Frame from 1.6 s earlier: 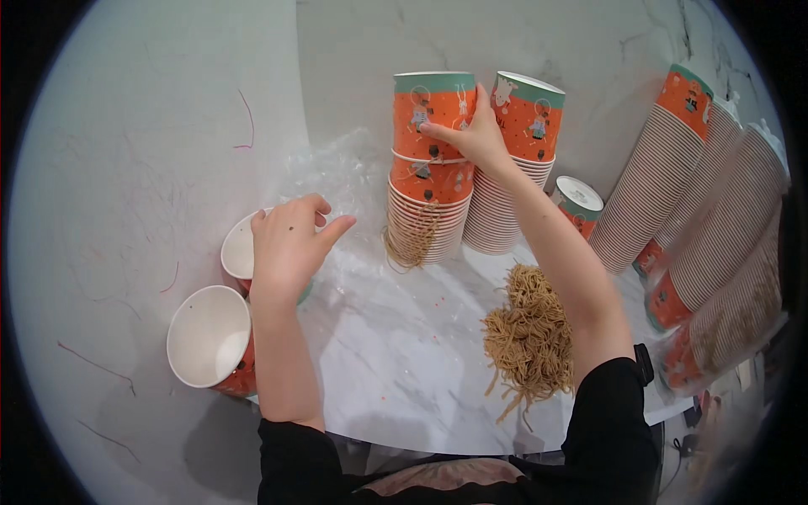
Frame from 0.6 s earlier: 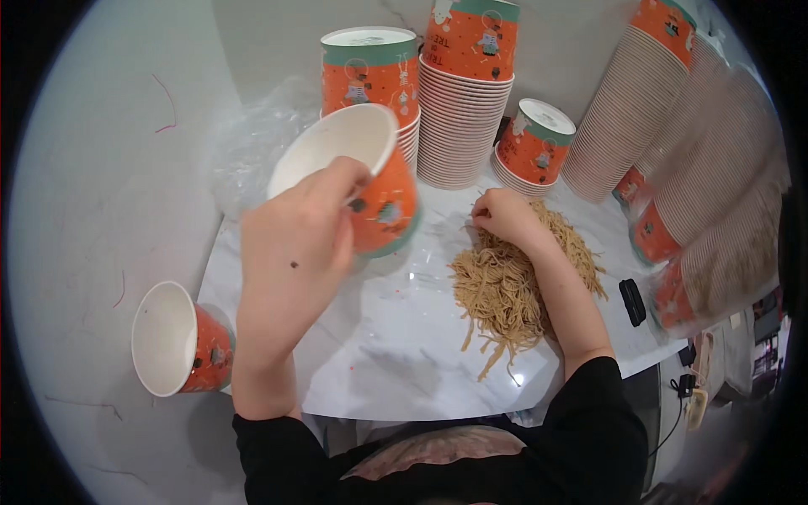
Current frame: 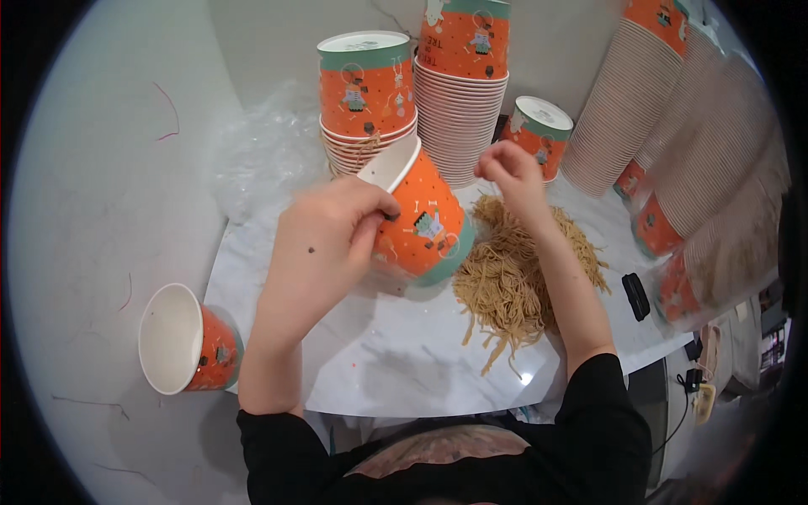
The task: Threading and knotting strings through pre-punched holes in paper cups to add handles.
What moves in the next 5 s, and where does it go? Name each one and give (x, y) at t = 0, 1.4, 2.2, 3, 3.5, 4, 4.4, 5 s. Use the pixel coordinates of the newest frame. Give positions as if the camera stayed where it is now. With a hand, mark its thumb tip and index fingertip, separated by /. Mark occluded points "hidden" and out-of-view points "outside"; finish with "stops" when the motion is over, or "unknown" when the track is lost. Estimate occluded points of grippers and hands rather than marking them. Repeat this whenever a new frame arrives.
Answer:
orange Halloween paper cup: (414, 217) (385, 264) (374, 236) (369, 231) (371, 254) (348, 279) (394, 336) (396, 322)
piece of tan twine: (480, 184) (390, 213) (402, 203) (393, 206) (381, 212) (380, 219) (380, 241) (434, 220)
left hand: (364, 216)/(380, 203) (376, 195)/(381, 205) (371, 204)/(399, 177) (379, 215)/(399, 185) (364, 210)/(365, 168) (378, 204)/(376, 145) (385, 255)/(380, 240) (408, 240)/(408, 229)
right hand: (484, 158)/(481, 162) (406, 214)/(406, 199) (411, 211)/(416, 202) (407, 218)/(411, 207) (390, 223)/(390, 190) (391, 225)/(388, 233) (394, 236)/(386, 231) (490, 188)/(484, 184)

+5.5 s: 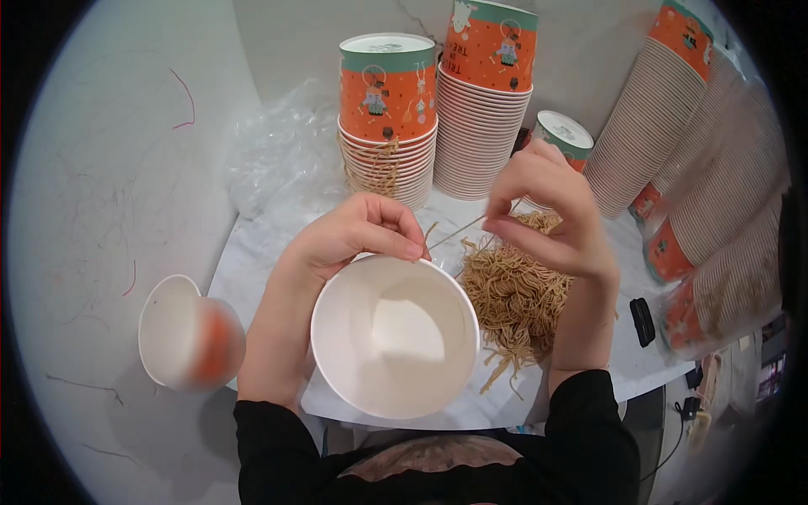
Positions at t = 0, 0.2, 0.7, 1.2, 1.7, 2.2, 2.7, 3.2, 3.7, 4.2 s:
orange Halloween paper cup: (396, 333) (400, 328) (408, 318) (415, 312) (412, 306) (413, 305) (412, 306) (410, 302) (414, 306) (424, 303)
piece of tan twine: (460, 230) (455, 230) (417, 226) (404, 221) (412, 223) (410, 216) (410, 218) (405, 220) (413, 220) (407, 222)
left hand: (412, 255)/(416, 247) (416, 250)/(419, 241) (411, 233)/(417, 230) (394, 230)/(410, 221) (403, 229)/(408, 213) (410, 222)/(411, 188) (406, 222)/(406, 189) (384, 213)/(392, 209) (406, 222)/(415, 212) (397, 217)/(406, 212)
right hand: (493, 223)/(495, 207) (508, 240)/(502, 228) (441, 228)/(430, 220) (417, 218)/(422, 211) (419, 211)/(417, 209) (417, 211)/(416, 205) (424, 205)/(423, 194) (422, 205)/(422, 202) (416, 209)/(414, 205) (418, 218)/(415, 212)

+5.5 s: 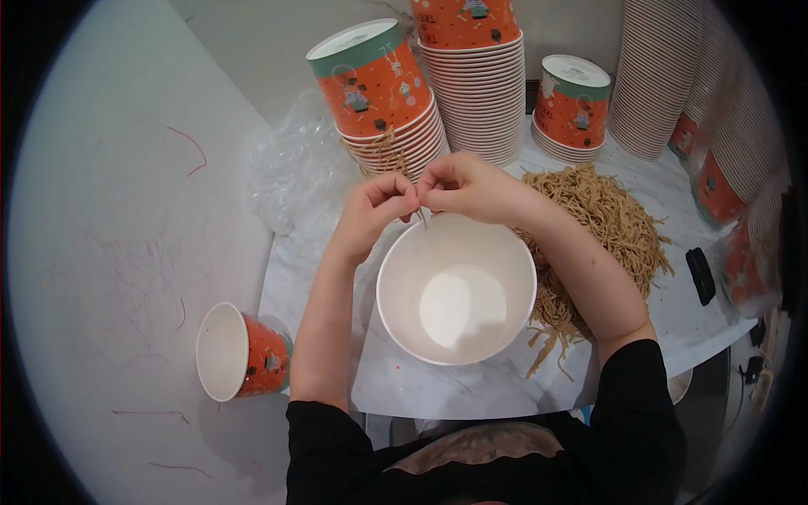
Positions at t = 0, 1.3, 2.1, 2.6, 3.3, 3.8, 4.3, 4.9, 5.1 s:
left hand: (413, 205)/(413, 202) (417, 198)/(424, 201) (405, 188)/(418, 192) (407, 198)/(419, 199) (408, 195)/(424, 197) (408, 193)/(427, 200) (414, 201)/(426, 200) (404, 199)/(410, 200) (404, 199)/(411, 199)

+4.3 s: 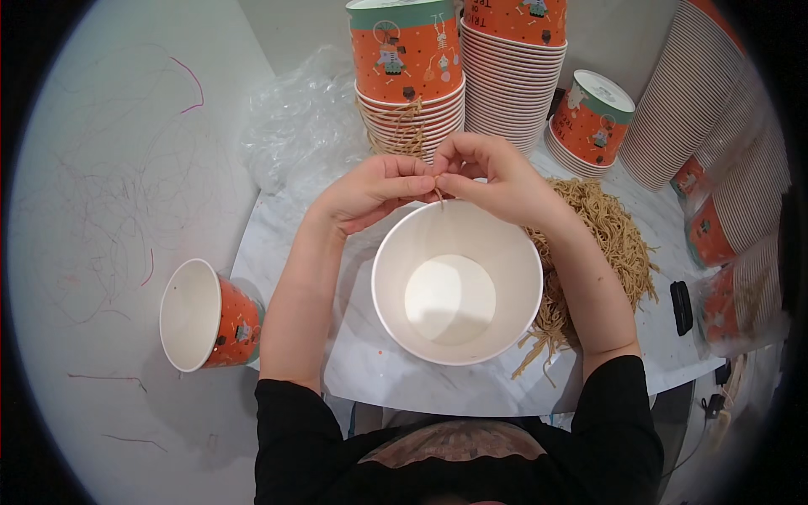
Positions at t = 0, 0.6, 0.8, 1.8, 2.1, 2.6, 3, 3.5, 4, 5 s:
orange Halloween paper cup: (457, 283) (456, 275) (457, 276) (459, 282) (459, 283) (454, 286) (456, 289) (454, 292) (452, 293) (444, 303)
piece of tan twine: (438, 191) (433, 188) (434, 189) (433, 200) (429, 197) (428, 198) (434, 203) (423, 201) (432, 190) (414, 201)
left hand: (429, 179)/(440, 181) (418, 175)/(423, 177) (419, 175)/(425, 177) (410, 207)/(419, 185) (406, 194)/(416, 167) (411, 196)/(425, 166) (413, 216)/(425, 195) (405, 198)/(407, 180) (420, 174)/(419, 157) (392, 174)/(400, 164)
right hand: (441, 182)/(441, 178) (442, 194)/(455, 195) (444, 194)/(454, 193) (455, 203)/(457, 202) (455, 204)/(457, 203) (456, 204)/(459, 204) (455, 197)/(457, 200) (452, 203)/(453, 204) (429, 178)/(430, 184) (428, 210)/(423, 217)

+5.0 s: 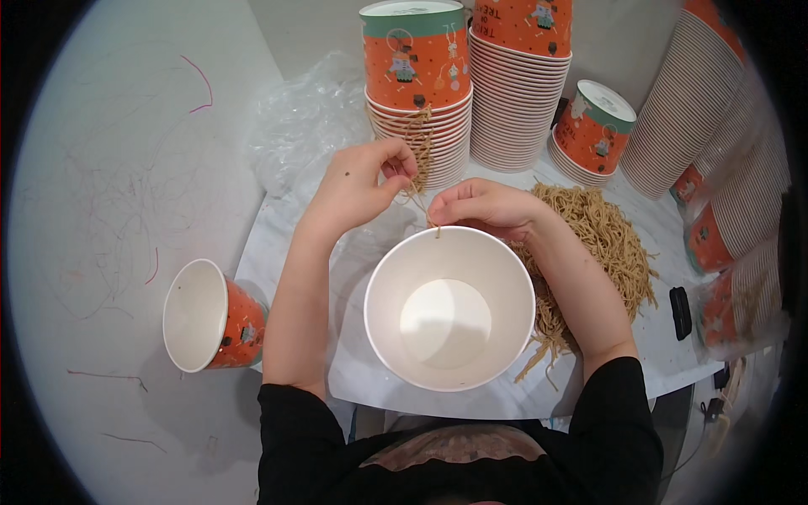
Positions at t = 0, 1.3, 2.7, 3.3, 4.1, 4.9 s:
piece of tan twine: (422, 207) (421, 198) (430, 224) (440, 232) (491, 198) (418, 251)
left hand: (401, 181)/(409, 170) (402, 172)/(406, 161) outside outside/(469, 504) (354, 172)/(362, 186) (435, 197)/(428, 233)
right hand: (436, 216)/(431, 223) (426, 213)/(421, 229) (470, 225)/(448, 207) (444, 244)/(440, 246) (495, 116)/(485, 136) (439, 226)/(427, 186)

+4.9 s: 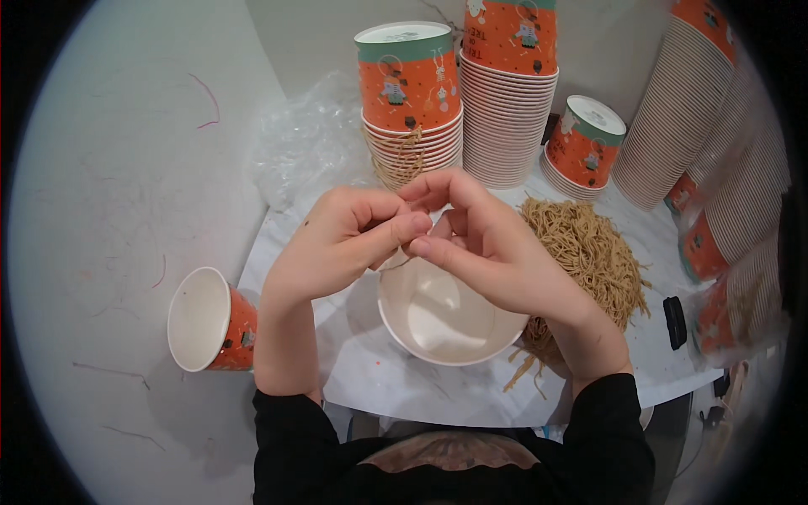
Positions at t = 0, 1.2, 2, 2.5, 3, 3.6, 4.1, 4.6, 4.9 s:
orange Halloween paper cup: (452, 300) (452, 300) (452, 300) (456, 250) (445, 262) (439, 263) (434, 263) (433, 260) (451, 272)
piece of tan twine: (401, 261) (416, 267) (502, 207) (455, 219) (450, 219) (447, 220) (451, 203) (407, 214) (457, 204)
left hand: (418, 212)/(412, 246) (425, 202)/(414, 235) (415, 356)/(453, 335) (426, 237)/(438, 214) (425, 239)/(435, 212) (426, 239)/(433, 211) (424, 215)/(443, 190) (431, 208)/(435, 203) (432, 222)/(429, 212)
right hand: (420, 239)/(411, 203) (422, 238)/(405, 199) (581, 113)/(583, 105) (478, 229)/(471, 215) (469, 226)/(466, 215) (465, 234)/(462, 217) (468, 212)/(463, 198) (461, 213)/(467, 194) (482, 212)/(474, 202)

